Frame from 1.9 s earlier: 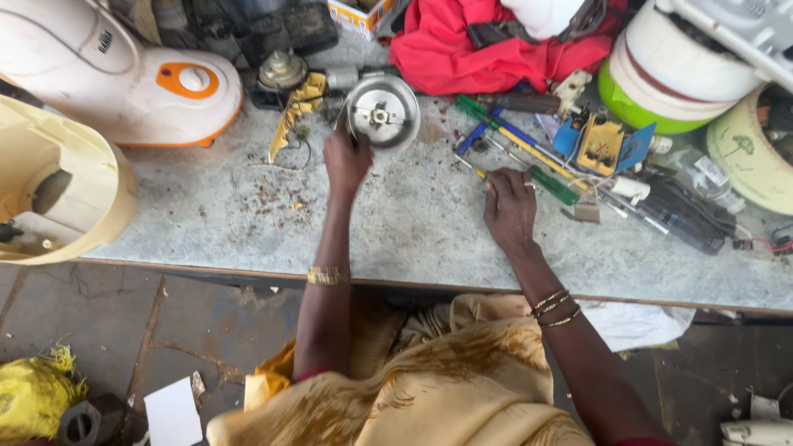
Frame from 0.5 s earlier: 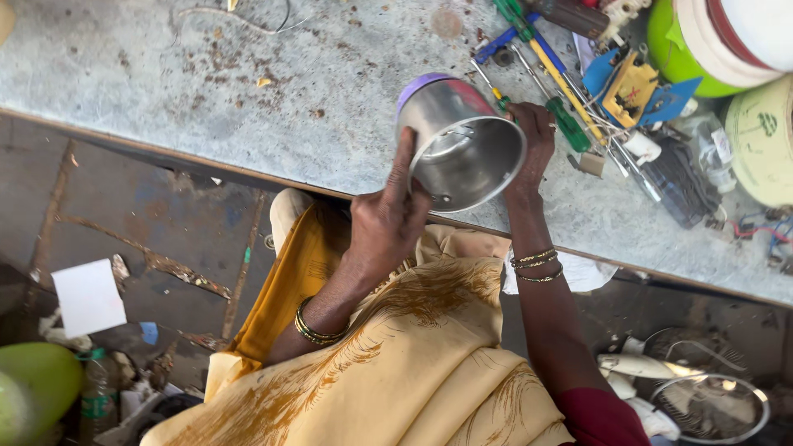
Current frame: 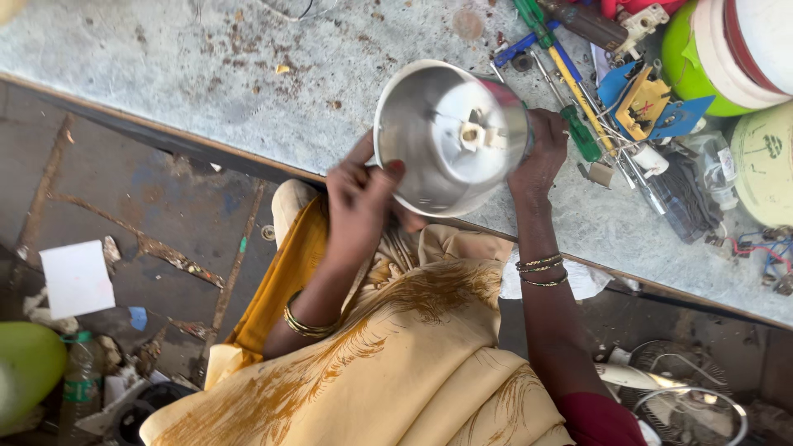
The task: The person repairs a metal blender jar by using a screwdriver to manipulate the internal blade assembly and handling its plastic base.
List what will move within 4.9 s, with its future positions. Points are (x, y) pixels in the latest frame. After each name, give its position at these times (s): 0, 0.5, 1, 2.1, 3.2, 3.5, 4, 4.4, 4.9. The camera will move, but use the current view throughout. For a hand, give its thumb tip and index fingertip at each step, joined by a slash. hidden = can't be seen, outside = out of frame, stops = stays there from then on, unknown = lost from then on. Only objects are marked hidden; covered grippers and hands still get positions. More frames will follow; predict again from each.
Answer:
steel blender jar with purple base: (451, 139) (373, 171) (369, 158) (385, 106) (433, 50) stops
small green-handled screwdriver with yellow collar: (514, 106) (514, 106) (524, 103) (514, 104) (500, 230) (499, 199) (509, 207) (529, 214) (546, 217)
left hand: (401, 171)/(401, 130) (368, 180)/(387, 169) (366, 181)/(379, 170) (371, 130)/(340, 95) (508, 234)/(508, 239) (486, 189)/(484, 219) (496, 197)/(471, 224) (497, 207)/(494, 236) (509, 225)/(502, 251)
right hand: (514, 133)/(525, 119) (520, 125)/(518, 114) (538, 139)/(544, 118) (517, 129)/(530, 107) (683, 136)/(663, 137) (549, 200)/(548, 184) (551, 210)/(543, 201) (690, 197)/(662, 207) (662, 166)/(626, 188)

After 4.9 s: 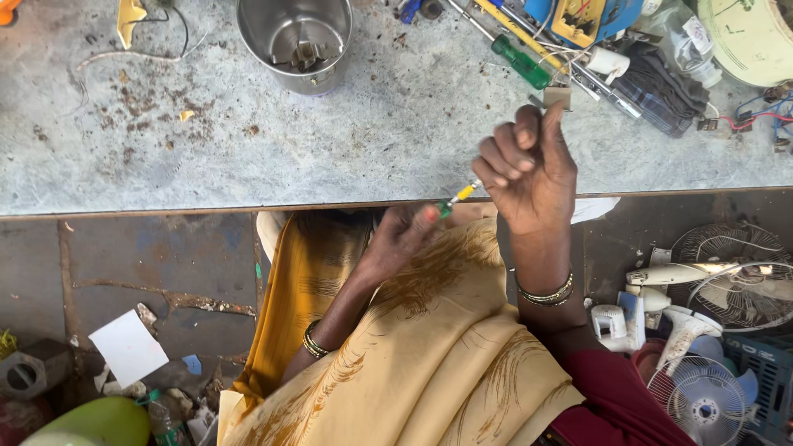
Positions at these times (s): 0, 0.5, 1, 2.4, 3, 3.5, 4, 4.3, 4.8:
steel blender jar with purple base: (296, 38) (296, 38) (296, 38) (296, 38) (331, 85) (382, 131) (380, 141) stops
small green-handled screwdriver with yellow collar: (462, 195) (454, 214) (452, 208) (449, 150) (417, 165) (410, 149) (397, 150) (410, 126) (405, 162)
left hand: (432, 209)/(440, 234) (437, 212)/(436, 246) (435, 209)/(436, 244) (300, 82)/(262, 47) (286, 50)/(307, 18) (358, 101)/(365, 72) (353, 115)/(358, 86) stops
right hand: (563, 109)/(528, 147) (524, 132)/(488, 161) (472, 190)/(463, 187) (448, 185)/(438, 166) (430, 185)/(432, 179) (432, 182)/(422, 155) (409, 185)/(401, 142) (427, 164)/(419, 130) (414, 199)/(411, 171)

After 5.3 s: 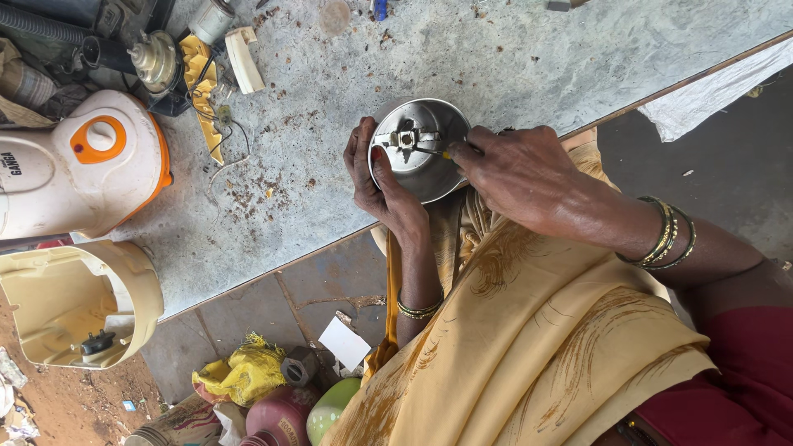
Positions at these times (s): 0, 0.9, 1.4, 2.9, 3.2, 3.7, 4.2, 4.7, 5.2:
steel blender jar with purple base: (419, 150) (431, 129) (434, 128) (399, 127) (398, 125) (398, 124) (404, 122) (411, 125) (417, 137)
small green-handled screwdriver with yellow collar: (446, 155) (464, 139) (460, 139) (413, 126) hidden hidden hidden hidden (429, 131)
left hand: (375, 151)/(368, 123) (390, 123)/(388, 90) (393, 119)/(391, 88) (370, 108)/(382, 71) (370, 97)/(377, 66) (367, 102)/(378, 75) (376, 100)/(388, 73) (381, 97)/(391, 72) (404, 109)/(406, 76)
right hand: (479, 182)/(460, 145) (483, 151)/(476, 137) (475, 151)/(467, 135) (450, 136)/(455, 132) (455, 134)/(454, 133) (441, 132)/(445, 139) (448, 136)/(446, 141) (451, 136)/(458, 134) (443, 129)/(435, 128)

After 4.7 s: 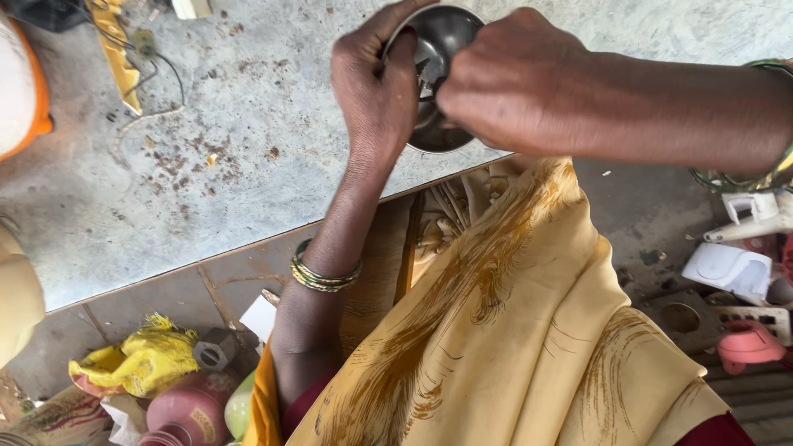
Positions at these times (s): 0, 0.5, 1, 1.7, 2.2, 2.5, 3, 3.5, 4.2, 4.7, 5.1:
steel blender jar with purple base: (436, 78) (447, 95) (443, 70) (441, 59) (430, 53) (425, 53) (425, 52) (434, 61) (435, 66) (443, 61) (447, 63)
small green-handled screwdriver with yellow collar: hidden (455, 89) (462, 86) (463, 78) (471, 72) (461, 74) (461, 74) (461, 74) hidden hidden (477, 81)
left hand: (399, 29)/outside (435, 52)/(451, 2) (414, 15)/outside (404, 20)/outside (396, 13)/outside (383, 15)/outside (387, 11)/outside (389, 32)/outside (398, 27)/outside (395, 35)/outside (398, 64)/(393, 15)
right hand: (489, 100)/(498, 99) (479, 90)/(461, 87) (514, 90)/(485, 86) (512, 99)/(522, 90) (526, 80)/(505, 75) (525, 80)/(550, 82) (511, 76)/(517, 69) (497, 77)/(496, 69) (490, 95)/(517, 83) (524, 110)/(543, 66) (532, 111)/(537, 65)

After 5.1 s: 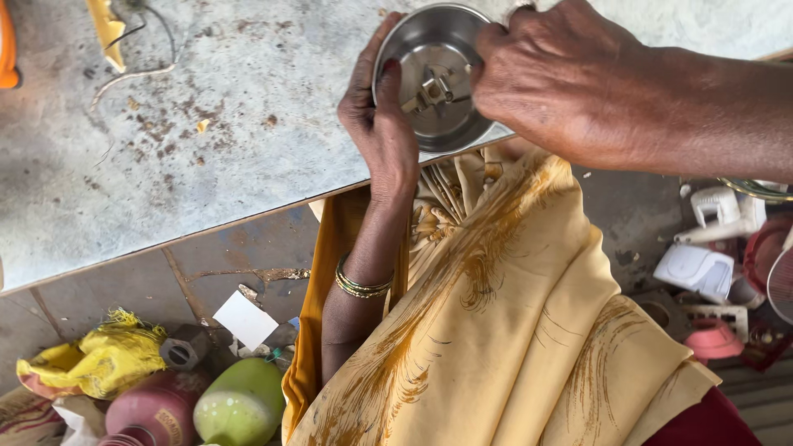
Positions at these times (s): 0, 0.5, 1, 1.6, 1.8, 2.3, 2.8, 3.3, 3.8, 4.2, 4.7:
steel blender jar with purple base: (440, 78) (441, 86) (446, 78) (443, 73) (441, 74) (442, 75) (435, 71) (441, 75) (435, 105) (454, 112) (460, 118)
small green-handled screwdriver with yellow collar: (471, 98) (469, 96) (466, 93) (461, 91) (454, 94) (466, 88) (448, 98) (453, 102) (459, 107) (478, 110) (468, 120)
left hand: (391, 75)/(389, 27) (398, 73)/(399, 24) (396, 72)/(397, 20) (394, 67)/(397, 20) (395, 66)/(396, 21) (397, 73)/(400, 21) (390, 67)/(389, 12) (413, 29)/outside (386, 93)/(394, 45) (425, 78)/(430, 48) (438, 80)/(451, 49)
right hand: (523, 130)/(530, 86) (482, 53)/(504, 50) (525, 86)/(530, 86) (519, 92)/(524, 90) (511, 112)/(511, 99) (537, 74)/(548, 74) (498, 103)/(532, 117) (506, 100)/(504, 96) (518, 115)/(505, 102) (527, 127)/(511, 113) (512, 136)/(511, 142)

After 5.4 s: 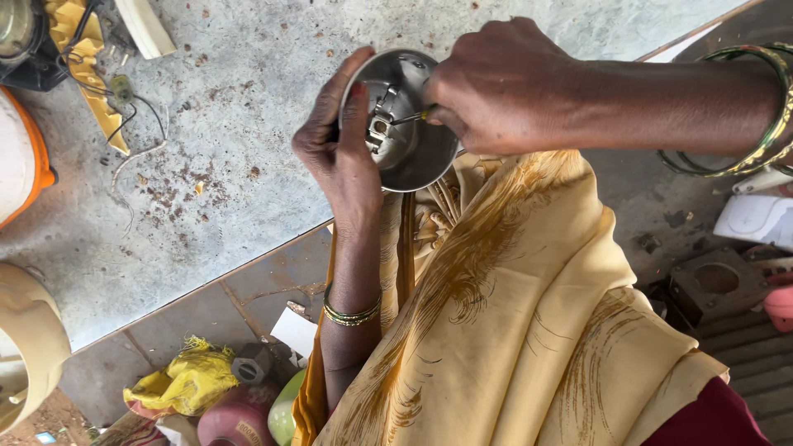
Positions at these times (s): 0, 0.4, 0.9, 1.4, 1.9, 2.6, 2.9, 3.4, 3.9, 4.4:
small green-handled screwdriver with yellow collar: (425, 114) (410, 123) (439, 118) (415, 113) (425, 127) (424, 120) (423, 117) (426, 117) (405, 109) (398, 108)
left hand: (361, 90)/(357, 55) (349, 94)/(344, 59) (358, 98)/(354, 62) (342, 111)/(336, 71) (347, 104)/(344, 65) (345, 102)/(341, 63) (350, 105)/(348, 66) (353, 113)/(356, 70) stops
right hand: (455, 119)/(463, 108) (459, 135)/(453, 117) (485, 125)/(474, 101) (450, 121)/(431, 96) (452, 142)/(448, 118) (475, 145)/(447, 110) (441, 136)/(419, 104) (463, 145)/(438, 108) (448, 132)/(433, 102) (447, 128)/(426, 98)

